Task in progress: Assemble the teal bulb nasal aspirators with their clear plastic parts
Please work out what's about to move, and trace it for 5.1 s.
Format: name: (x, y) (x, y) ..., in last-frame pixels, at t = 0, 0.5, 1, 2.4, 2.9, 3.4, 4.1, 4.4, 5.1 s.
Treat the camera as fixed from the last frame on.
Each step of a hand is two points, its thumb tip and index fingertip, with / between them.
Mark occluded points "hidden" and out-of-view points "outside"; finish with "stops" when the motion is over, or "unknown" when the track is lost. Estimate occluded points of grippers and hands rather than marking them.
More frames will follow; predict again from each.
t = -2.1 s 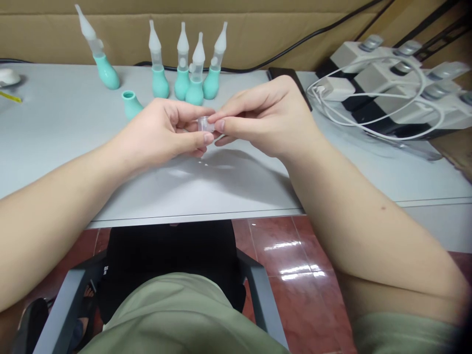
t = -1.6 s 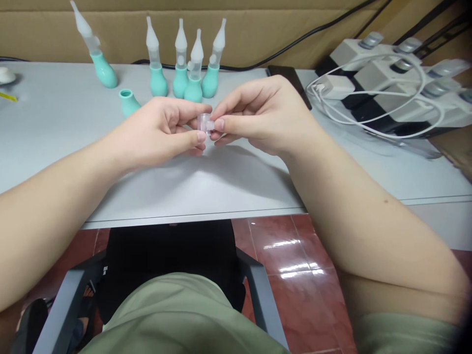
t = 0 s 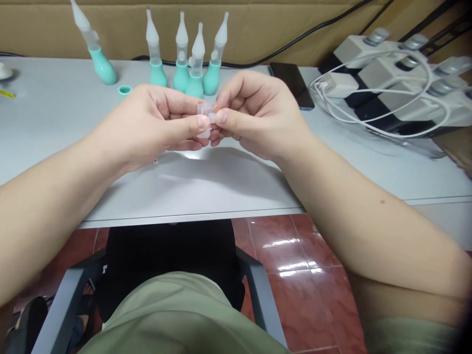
clear plastic chamber: (204, 119) (204, 119) (205, 118) (201, 119) (198, 123) (192, 117) (204, 119) (203, 114) (204, 112)
small clear valve cap: (212, 117) (211, 117) (213, 117) (205, 119) (202, 118) (202, 120) (203, 121) (200, 113) (201, 109)
white tapered nozzle tip: hidden hidden hidden hidden hidden (216, 119) (227, 94) (222, 98) (219, 100)
left hand: (213, 125)/(212, 126) (211, 123)/(217, 130) (212, 122)/(215, 128) (210, 123)/(215, 126) (194, 123)/(209, 126) (209, 97)/(211, 99) (217, 131)/(212, 124) (220, 116)/(209, 121) (211, 109)/(212, 117)
right hand: (199, 117)/(218, 113) (200, 122)/(220, 109) (204, 122)/(222, 106) (194, 121)/(215, 113) (193, 121)/(216, 111) (229, 89)/(234, 82) (225, 87)/(235, 73) (216, 91)/(232, 77) (213, 93)/(228, 80)

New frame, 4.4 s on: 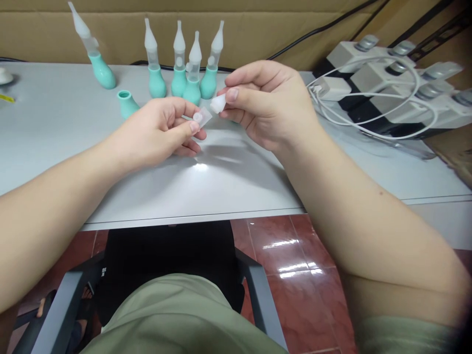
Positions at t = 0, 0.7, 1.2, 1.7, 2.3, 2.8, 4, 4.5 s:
clear plastic chamber: (201, 118) (202, 116) (201, 112) (201, 113) (198, 110) (198, 108) (208, 102) (283, 68)
small clear valve cap: (198, 117) (199, 113) (197, 110) (196, 111) (202, 105) (202, 104) (212, 93) (285, 59)
white tapered nozzle tip: (218, 103) (215, 105) (214, 107) (213, 111) (217, 106) (218, 108) (236, 90) (312, 25)
left hand: (217, 120)/(207, 125) (208, 113)/(209, 121) (218, 116)/(205, 127) (203, 114)/(206, 131) (209, 122)/(212, 106) (210, 120)/(206, 115) (217, 121)/(209, 105) (206, 126)/(204, 122)
right hand: (213, 96)/(228, 83) (209, 98)/(225, 86) (208, 111)/(224, 93) (205, 115)/(221, 101) (211, 112)/(226, 94) (207, 119)/(219, 101) (213, 98)/(230, 77) (274, 56)/(292, 34)

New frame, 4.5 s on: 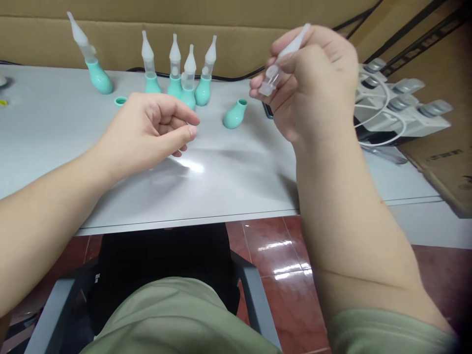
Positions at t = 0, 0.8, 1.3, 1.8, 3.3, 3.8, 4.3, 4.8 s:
clear plastic chamber: (271, 81) (252, 95) (241, 104) (219, 108) (212, 118) (209, 119) (206, 122) (209, 116)
small clear valve cap: (272, 73) hidden hidden (224, 97) (215, 112) (214, 111) (210, 118) (211, 113)
white tapered nozzle tip: (293, 46) (241, 105) (255, 76) (240, 94) (235, 108) (231, 108) (227, 113) (227, 107)
teal rubber bulb: (235, 115) (207, 132) (196, 141) (192, 138) (187, 133) (182, 128) stops
left hand: (201, 133)/(198, 128) (203, 138)/(203, 115) (207, 143)/(204, 149) (194, 134)/(201, 134) (204, 122)/(199, 138) (206, 126)/(196, 132) (202, 130)/(195, 139) (203, 132)/(201, 131)
right hand: (262, 70)/(277, 52) (206, 124)/(216, 118) (232, 84)/(227, 67) (212, 103)/(225, 87) (198, 124)/(221, 112) (199, 111)/(210, 111) (194, 125)/(203, 121) (197, 121)/(206, 113)

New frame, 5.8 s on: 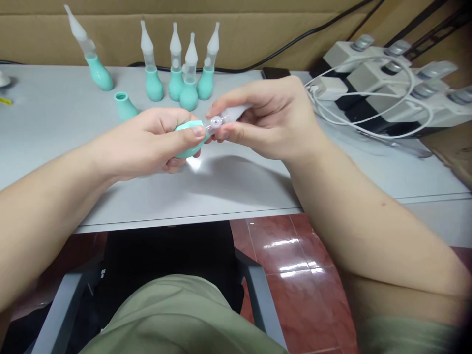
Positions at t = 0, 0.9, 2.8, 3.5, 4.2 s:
clear plastic chamber: (214, 126) (213, 115) (228, 78) stops
small clear valve cap: (216, 122) (214, 116) hidden (229, 80) (229, 80)
white tapered nozzle tip: (234, 114) (224, 89) (235, 56) stops
teal rubber bulb: (189, 139) (201, 140) hidden (220, 98) (220, 98)
left hand: (220, 141)/(186, 148) (218, 153)/(220, 141) (126, 102)/(121, 65) (138, 121)/(146, 93) (135, 143)/(135, 128)
right hand: (207, 140)/(206, 123) (209, 102)/(195, 101) (201, 116)/(199, 121) (204, 133)/(198, 134) (189, 148)/(184, 151)

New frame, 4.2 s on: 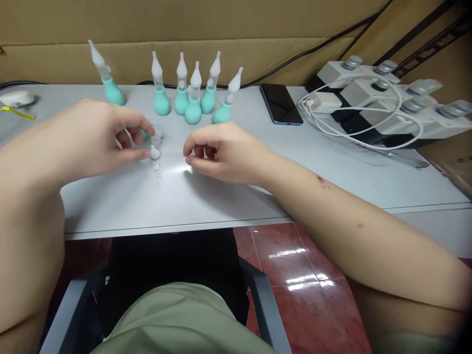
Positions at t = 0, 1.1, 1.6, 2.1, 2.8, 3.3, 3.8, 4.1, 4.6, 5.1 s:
white tapered nozzle tip: (155, 152) (147, 154) (153, 138) (154, 136) (156, 133) (183, 126) (185, 131) (184, 131) (183, 130) (184, 134)
tiny clear valve insert: (157, 167) (157, 167) (157, 167) (157, 167) (175, 144) (197, 118) (189, 128) (187, 129) (186, 129) hidden
left hand: (145, 155)/(143, 140) (143, 156)/(142, 156) (157, 143)/(160, 135) unknown
right hand: (194, 158)/(189, 162) (172, 169)/(159, 169) (172, 165)/(165, 167) (164, 160)/(148, 162) (168, 164)/(159, 170) (199, 121)/(203, 112) (189, 131)/(194, 124) (194, 130)/(189, 127) (184, 130)/(190, 124) (180, 132)/(189, 131)

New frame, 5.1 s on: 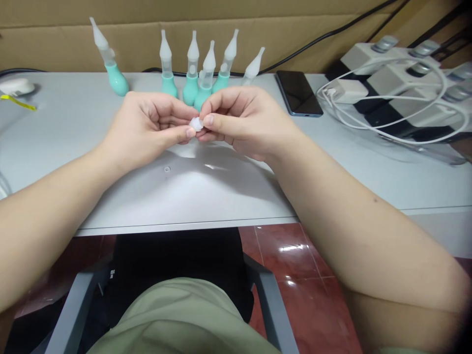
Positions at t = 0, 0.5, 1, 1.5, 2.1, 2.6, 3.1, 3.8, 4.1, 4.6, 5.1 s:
white tapered nozzle tip: (195, 125) (193, 120) (195, 127) (193, 123) (193, 123) (196, 125) (197, 128) (196, 129) (198, 135) (198, 137) (197, 131)
left hand: (202, 139)/(203, 120) (207, 133)/(200, 118) (209, 139)/(202, 126) (210, 140)/(202, 123) (194, 137)/(197, 120) (204, 137)/(198, 121) (200, 141)/(199, 124) (211, 139)/(202, 127) (213, 150)/(203, 133) (203, 149)/(202, 133) (206, 144)/(201, 128)
right hand: (191, 123)/(202, 121) (187, 123)/(202, 120) (186, 134)/(202, 125) (181, 128)/(200, 125) (196, 122)/(201, 125) (206, 120)/(209, 131) (212, 123)/(215, 130) (194, 133)/(209, 109) (193, 139)/(201, 121) (193, 140)/(209, 127) (195, 136)/(205, 120)

